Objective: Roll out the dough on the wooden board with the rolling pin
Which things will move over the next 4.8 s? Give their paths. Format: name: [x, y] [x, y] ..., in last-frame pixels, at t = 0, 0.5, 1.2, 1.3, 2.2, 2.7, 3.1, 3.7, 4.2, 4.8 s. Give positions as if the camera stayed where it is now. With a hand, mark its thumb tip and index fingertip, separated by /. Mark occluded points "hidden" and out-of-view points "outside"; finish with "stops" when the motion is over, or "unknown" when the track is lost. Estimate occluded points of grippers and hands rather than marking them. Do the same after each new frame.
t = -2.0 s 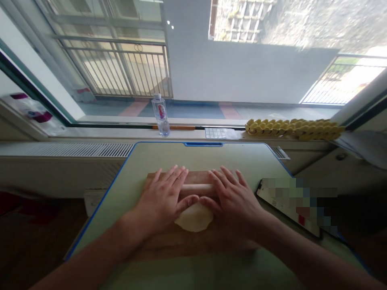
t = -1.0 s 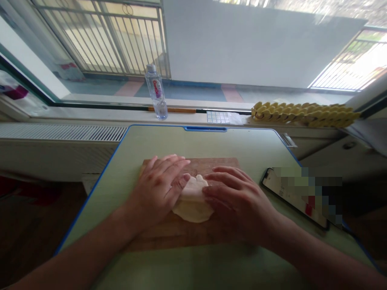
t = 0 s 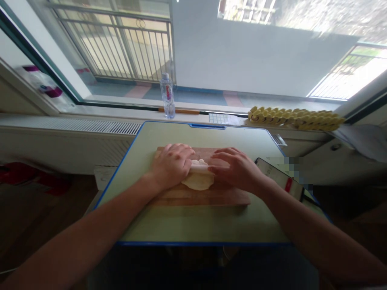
wooden rolling pin: [200, 168] [207, 175] [205, 171] [205, 172] [203, 175] [196, 173] [197, 167] [198, 166] [197, 182] [197, 183]
left hand: [188, 158]/[196, 154] [187, 169]/[187, 157] [190, 164]/[189, 156] [190, 168]/[188, 156] [184, 180]/[185, 167] [183, 180]/[176, 161] [183, 168]/[179, 155] [189, 170]/[180, 154] [186, 194]/[177, 169] [181, 180]/[180, 163]
right hand: [210, 167]/[210, 159] [227, 175]/[229, 161] [221, 173]/[223, 159] [221, 177]/[223, 160] [224, 180]/[220, 169] [214, 178]/[215, 162] [212, 168]/[214, 157] [209, 171]/[217, 155] [210, 199]/[219, 174] [201, 221]/[212, 188]

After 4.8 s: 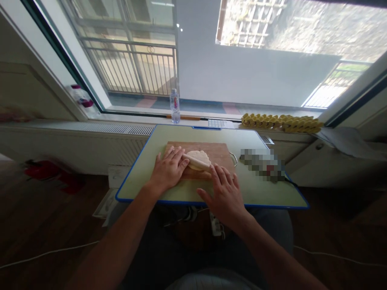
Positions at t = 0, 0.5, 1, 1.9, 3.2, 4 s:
left hand: [186, 159]/[186, 150] [189, 154]/[191, 150] [192, 150]/[194, 149] [191, 153]/[191, 150] [199, 176]/[195, 161] [204, 183]/[197, 163]
right hand: [200, 188]/[208, 167] [200, 185]/[209, 164] [202, 175]/[211, 158] [201, 169]/[210, 155] [210, 154]/[210, 149] [211, 156]/[215, 149]

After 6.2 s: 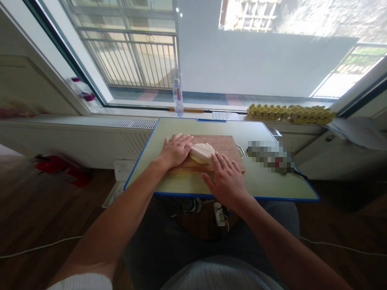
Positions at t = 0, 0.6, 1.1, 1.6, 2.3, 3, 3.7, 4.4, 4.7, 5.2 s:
wooden rolling pin: [202, 152] [205, 154] [202, 154] [204, 154] [203, 152] [201, 149] [198, 151] [207, 161] [206, 160] [203, 146]
left hand: [191, 143]/[193, 137] [195, 139]/[197, 137] [191, 143]/[194, 139] [193, 141]/[195, 137] [192, 140]/[194, 138] [190, 138]/[192, 135] [189, 145]/[188, 139] [194, 156]/[194, 148] [194, 154]/[192, 147] [193, 139]/[192, 135]
right hand: [204, 172]/[211, 154] [208, 164]/[216, 151] [206, 171]/[213, 154] [207, 165]/[216, 150] [213, 146]/[217, 139] [211, 132]/[210, 130] [212, 135]/[210, 141] [223, 146]/[220, 146] [222, 144]/[222, 144] [216, 133]/[213, 133]

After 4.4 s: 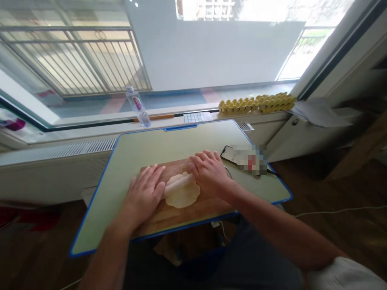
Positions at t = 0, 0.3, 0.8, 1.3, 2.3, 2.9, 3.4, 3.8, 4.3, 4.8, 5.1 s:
wooden rolling pin: [178, 184] [177, 183] [172, 164] [172, 168] [175, 161] [178, 170] [178, 168] [175, 168] [176, 167] [172, 174] [174, 166]
left hand: [161, 182]/[163, 168] [161, 180]/[160, 168] [158, 159]/[159, 152] [160, 161]/[164, 153] [164, 152]/[167, 148] [167, 162]/[169, 152] [167, 159]/[168, 151] [167, 159]/[168, 148] [165, 158]/[166, 149] [169, 183]/[162, 167] [166, 161]/[164, 155]
right hand: [191, 164]/[190, 161] [190, 161]/[191, 158] [183, 148]/[181, 146] [181, 152]/[178, 148] [183, 145]/[185, 149] [185, 158]/[182, 150] [183, 156]/[181, 149] [175, 164]/[175, 163] [178, 158]/[180, 153] [176, 170]/[176, 157] [179, 153]/[179, 146]

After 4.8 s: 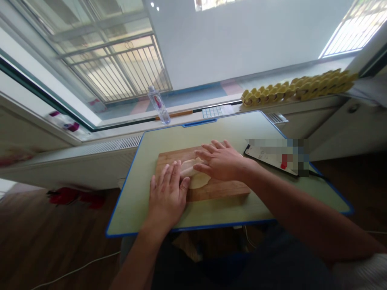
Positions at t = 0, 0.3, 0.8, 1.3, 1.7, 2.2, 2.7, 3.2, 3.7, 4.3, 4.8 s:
wooden rolling pin: [190, 170] [192, 162] [193, 169] [193, 169] [196, 162] [194, 172] [193, 160] [198, 169] [197, 162] [194, 171] [197, 162]
left hand: [186, 179]/[180, 162] [184, 157]/[182, 150] [187, 174]/[188, 163] [189, 177]/[186, 162] [186, 157]/[187, 150] [191, 181]/[189, 166] [186, 149]/[185, 144] [202, 183]/[198, 164] [197, 153]/[194, 148] [209, 182]/[205, 165] [204, 153]/[200, 146]
right hand: [193, 166]/[194, 153] [197, 148]/[198, 141] [202, 157]/[196, 148] [200, 151]/[201, 146] [204, 149]/[202, 147] [200, 157]/[197, 152] [201, 149]/[204, 148] [201, 154]/[203, 150] [205, 148]/[207, 150] [207, 146]/[210, 149] [208, 148]/[211, 149]

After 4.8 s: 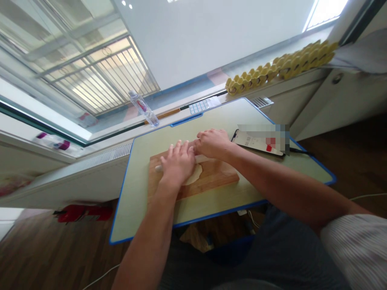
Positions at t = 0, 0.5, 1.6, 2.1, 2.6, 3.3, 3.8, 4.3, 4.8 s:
wooden rolling pin: [187, 159] [187, 163] [193, 163] [192, 160] [193, 171] [196, 171] [199, 158] [193, 169] [196, 159]
left hand: [192, 149]/[189, 143] [192, 155]/[190, 148] [192, 159]/[191, 150] [192, 152]/[196, 147] [193, 189]/[194, 168] [187, 181]/[184, 164] [190, 149]/[194, 145] [188, 178]/[182, 161] [189, 153]/[190, 148]
right hand: [196, 143]/[200, 144] [196, 145]/[199, 144] [197, 160]/[197, 157] [215, 161]/[213, 148] [216, 166]/[213, 160] [218, 166]/[214, 160] [218, 163]/[217, 159] [216, 167]/[216, 160] [217, 163]/[217, 158]

